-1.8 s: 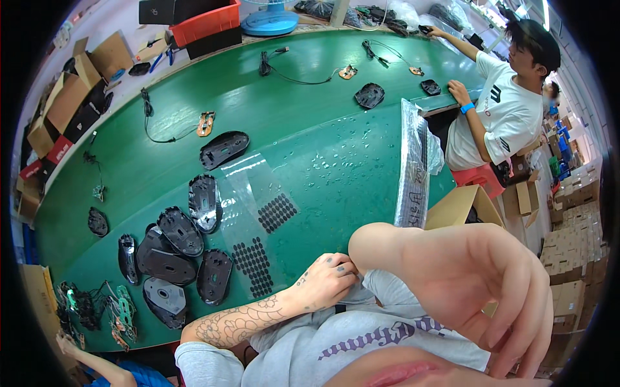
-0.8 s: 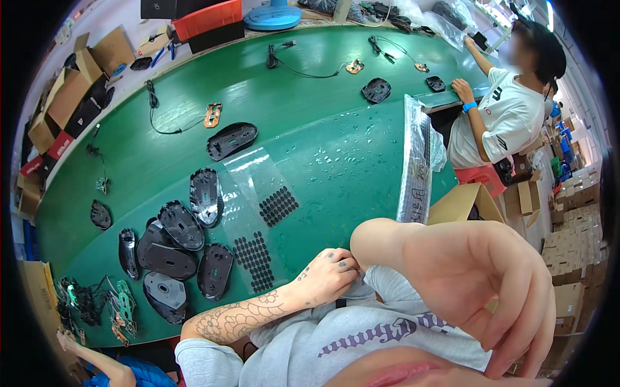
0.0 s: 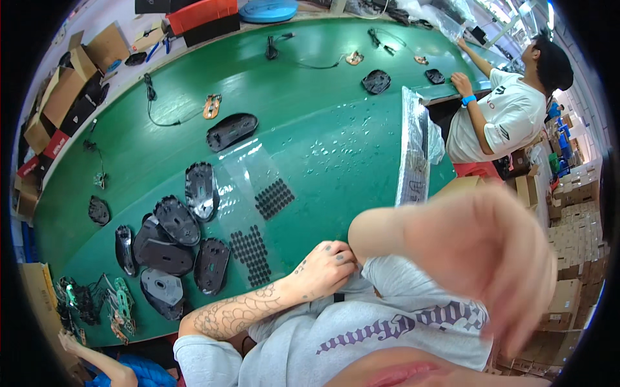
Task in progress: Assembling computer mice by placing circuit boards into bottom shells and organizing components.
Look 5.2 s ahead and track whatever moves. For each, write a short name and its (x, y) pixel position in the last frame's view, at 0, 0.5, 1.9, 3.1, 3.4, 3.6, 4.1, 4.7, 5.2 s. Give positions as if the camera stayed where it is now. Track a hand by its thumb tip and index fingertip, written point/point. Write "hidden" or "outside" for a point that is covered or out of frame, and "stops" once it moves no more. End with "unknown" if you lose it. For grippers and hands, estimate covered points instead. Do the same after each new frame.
left hand: (349, 275)/(356, 269) (354, 254)/(358, 235) (350, 242)/(348, 206) (351, 243)/(348, 206) unknown
right hand: (535, 306)/(517, 331) (285, 167)/(278, 166) (290, 184)/(275, 190) (295, 181)/(284, 187) (297, 179)/(285, 184) (298, 178)/(287, 184) (301, 171)/(290, 176) (291, 167)/(285, 172) (294, 166)/(287, 171)

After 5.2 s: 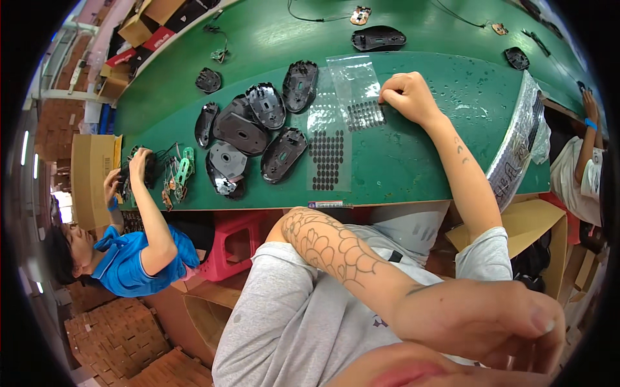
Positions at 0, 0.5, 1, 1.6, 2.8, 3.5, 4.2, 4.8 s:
right hand: (391, 94)/(383, 98) (369, 103)/(354, 102) (372, 112)/(359, 108) (380, 112)/(369, 108) (397, 108)/(385, 101) (376, 123)/(355, 114) (383, 120)/(365, 118) (391, 113)/(372, 110)

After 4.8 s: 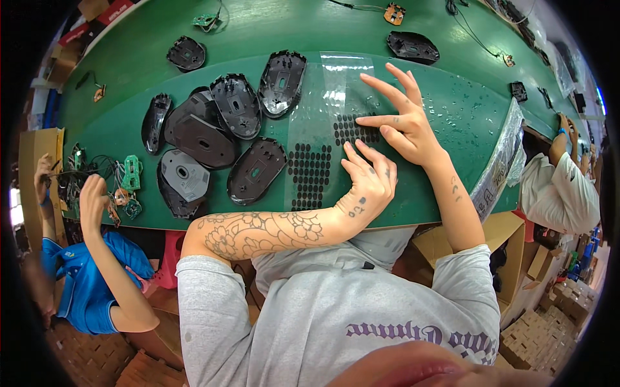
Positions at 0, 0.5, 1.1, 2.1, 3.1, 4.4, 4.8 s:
right hand: (385, 130)/(362, 123) (392, 130)/(370, 123) (402, 130)/(382, 125) (375, 146)/(348, 130) (380, 138)/(361, 132) (391, 136)/(369, 133) (390, 141)/(369, 137)

